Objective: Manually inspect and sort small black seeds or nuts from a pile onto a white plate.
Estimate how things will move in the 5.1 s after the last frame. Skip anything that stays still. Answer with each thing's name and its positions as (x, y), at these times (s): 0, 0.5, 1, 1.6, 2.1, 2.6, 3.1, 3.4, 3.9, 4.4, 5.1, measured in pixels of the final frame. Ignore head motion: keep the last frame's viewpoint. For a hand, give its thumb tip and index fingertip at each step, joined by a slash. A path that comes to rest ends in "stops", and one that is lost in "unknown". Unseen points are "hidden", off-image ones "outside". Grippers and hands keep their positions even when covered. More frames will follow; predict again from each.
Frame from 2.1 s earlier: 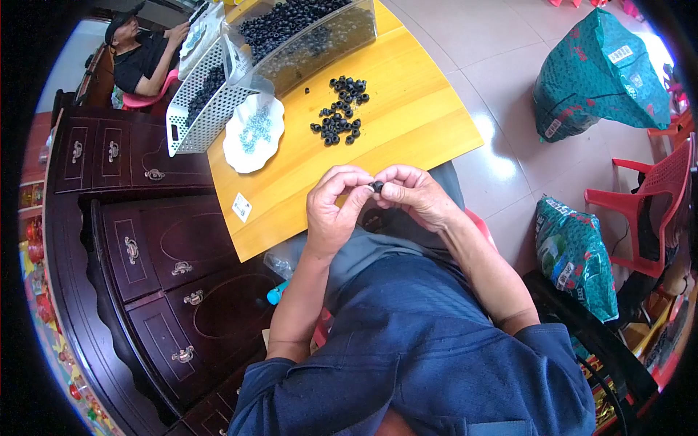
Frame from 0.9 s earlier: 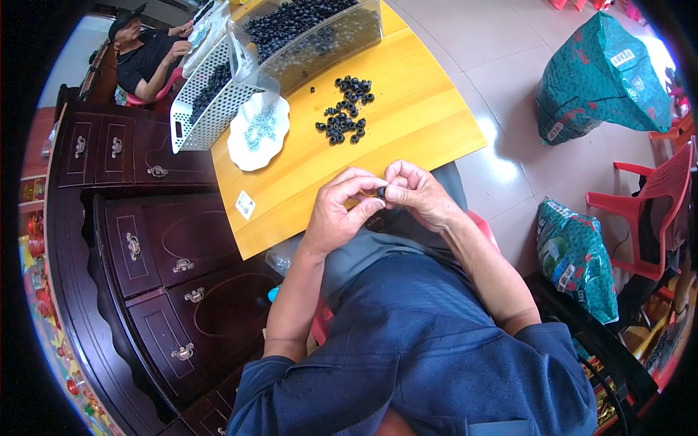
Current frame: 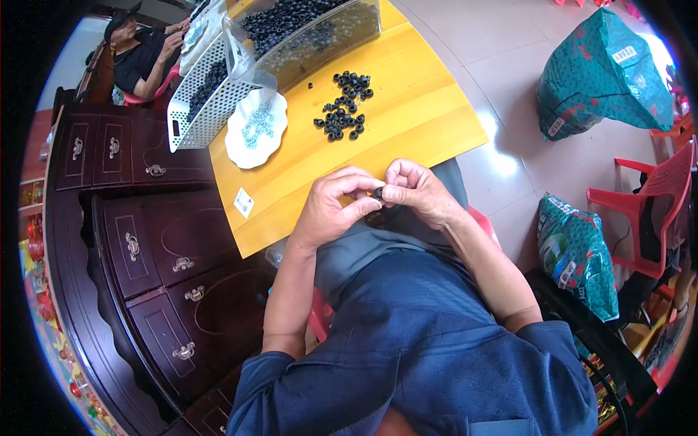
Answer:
black plastic ring: hidden hidden hidden hidden hidden hidden hidden hidden (368, 84) (399, 113) (409, 139)
tiny black bead: (310, 85) (310, 85) (310, 85) (310, 85) (310, 85) hidden hidden hidden (318, 168) hidden hidden
left hand: (376, 203)/(379, 189) (384, 202)/(383, 191) (384, 205)/(382, 201) (202, 115)/(197, 103) (314, 129)/(314, 118) (314, 93)/(310, 87) (313, 116)/(313, 109) (322, 168)/(321, 157) (327, 175)/(321, 162) (345, 123)/(343, 117) (359, 104)/(358, 103)
right hand: (386, 189)/(391, 187) (389, 188)/(392, 186) (388, 199)/(395, 195) (386, 193)/(388, 193) (382, 196)/(381, 196) (405, 210)/(403, 198) unknown

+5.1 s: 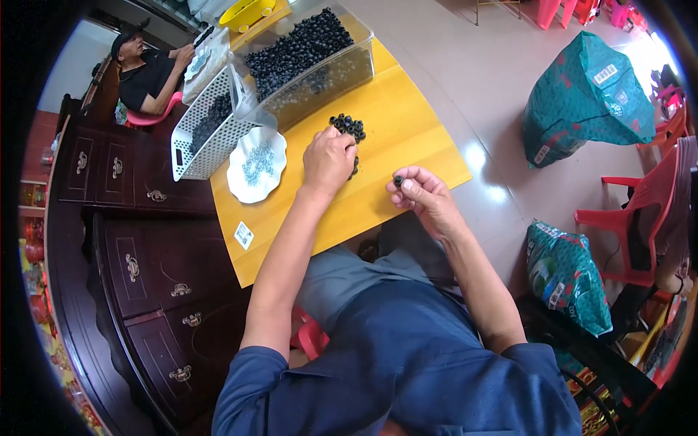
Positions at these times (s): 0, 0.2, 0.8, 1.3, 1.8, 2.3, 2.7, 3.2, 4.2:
black plastic ring: (398, 181) (399, 180) (400, 177) (397, 179) (395, 186) (406, 177) (406, 179) (407, 177) (411, 174)
tiny black bead: hidden hidden hidden hidden hidden (371, 185) (360, 195) stops
left hand: (352, 147)/(351, 146) (353, 148)/(350, 147) (350, 148)/(347, 149) (349, 149)/(347, 146) (389, 189)/(393, 179) (368, 189)/(365, 186) (362, 200)/(360, 195) (306, 204)/(305, 195) (349, 149)/(347, 148)

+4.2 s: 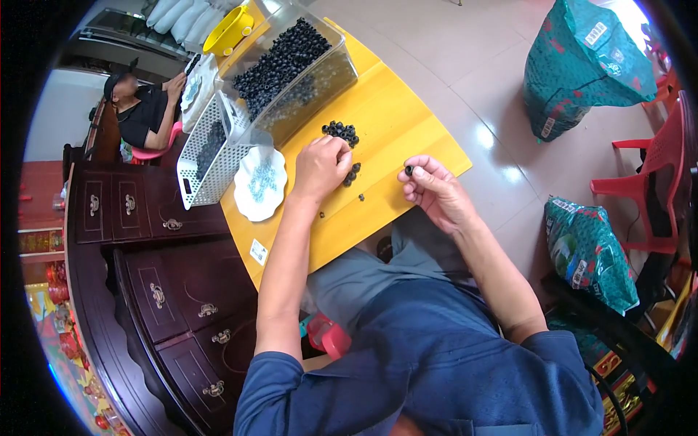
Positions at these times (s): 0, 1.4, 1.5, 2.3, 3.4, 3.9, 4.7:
black plastic ring: (409, 170) (389, 201) (389, 204) (401, 188) (391, 200) (389, 205) (387, 208)
tiny black bead: (322, 215) (322, 215) (322, 215) hidden (385, 205) hidden hidden
left hand: (346, 153)/(344, 152) (384, 207)/(382, 202) (384, 209)/(381, 203) (326, 214)/(322, 210) (383, 210)/(379, 204) (384, 211)/(378, 204) (387, 217)/(378, 210)
right hand: (417, 169)/(410, 164) (397, 200)/(390, 193) (396, 202)/(389, 196) (410, 186)/(398, 182) (399, 197)/(392, 192) (395, 202)/(390, 198) (392, 205)/(388, 199)

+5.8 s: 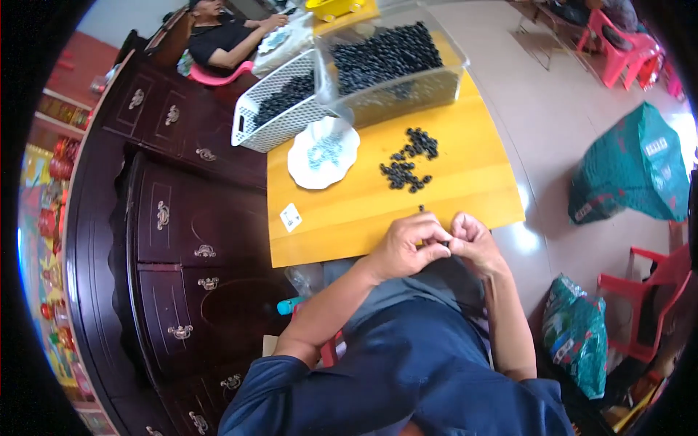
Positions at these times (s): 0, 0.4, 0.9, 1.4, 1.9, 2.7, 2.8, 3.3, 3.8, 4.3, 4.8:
black plastic ring: (447, 243) (404, 220) hidden hidden hidden hidden hidden hidden hidden hidden hidden
left hand: (448, 251)/(447, 243) (405, 226)/(408, 217) (300, 127)/(297, 116) (411, 196)/(412, 188) (424, 185)/(423, 174) (456, 218)/(457, 210) (455, 220)/(457, 212) (444, 221)/(439, 218) (449, 220)/(444, 219) (449, 217)/(445, 214) (450, 216)/(446, 212)
right hand: (448, 243)/(460, 236) (449, 228)/(444, 230) (454, 226)/(450, 201) (459, 216)/(451, 208) (455, 216)/(447, 207) (466, 213)/(451, 215) (463, 213)/(449, 216) (453, 216)/(446, 220) (460, 217)/(454, 220) (464, 213)/(458, 214) (468, 210)/(461, 211)

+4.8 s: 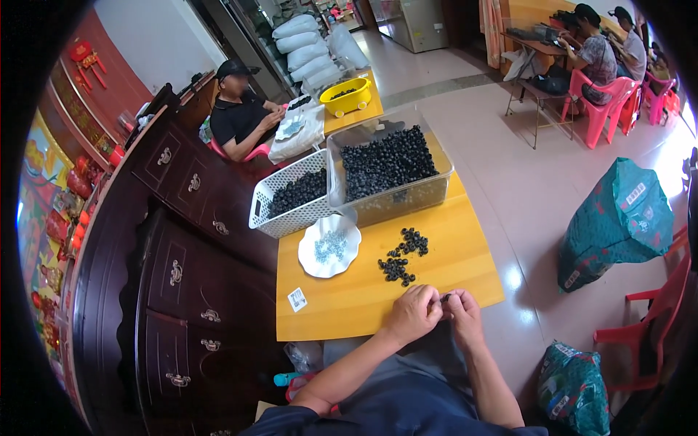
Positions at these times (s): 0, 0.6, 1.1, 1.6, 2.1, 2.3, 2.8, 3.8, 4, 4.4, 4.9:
black plastic ring: (445, 299) (448, 297) (466, 290) (462, 290) (463, 291) (465, 289) (461, 291) (458, 292) (449, 293) (443, 301) (446, 302)
left hand: (437, 302)/(434, 298) (445, 303)/(444, 297) (460, 308)/(461, 296) (446, 304)/(446, 300) (393, 288)/(392, 285) (392, 285)/(392, 281) (408, 256)/(408, 252) (418, 270)/(416, 269) (427, 291)/(427, 288) (438, 304)/(438, 300) (420, 305)/(420, 295)
right hand: (453, 296)/(448, 298) (453, 296)/(450, 296) (473, 289)/(462, 288) (469, 291)/(458, 289) (471, 291)/(461, 291) (474, 290)/(463, 289) (470, 291)/(459, 291) (466, 292)/(456, 291) (458, 293)/(450, 293) (450, 298)/(440, 301) (454, 301)/(443, 302)

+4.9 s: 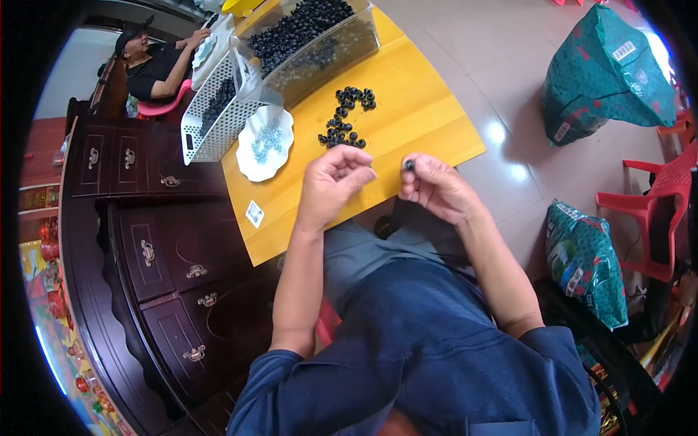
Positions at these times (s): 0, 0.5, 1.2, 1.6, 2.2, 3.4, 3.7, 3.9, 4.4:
black plastic ring: (409, 165) (412, 159) (405, 165) (404, 168) (399, 172) (400, 175) (395, 189) stops
left hand: (376, 176)/(372, 164) (372, 170)/(369, 161) (390, 170)/(389, 162) (396, 172)/(395, 163) (393, 177)/(389, 169) (393, 180)/(391, 172) (396, 199)/(398, 183) (399, 199)/(399, 182) (405, 199)/(402, 190)
right hand: (419, 162)/(405, 167) (425, 154)/(410, 160) (416, 159)/(406, 165) (412, 161)/(402, 169) (408, 164)/(401, 175) (407, 167)/(399, 177) (403, 180)/(396, 191) (404, 181)/(396, 191) (401, 186)/(405, 195)

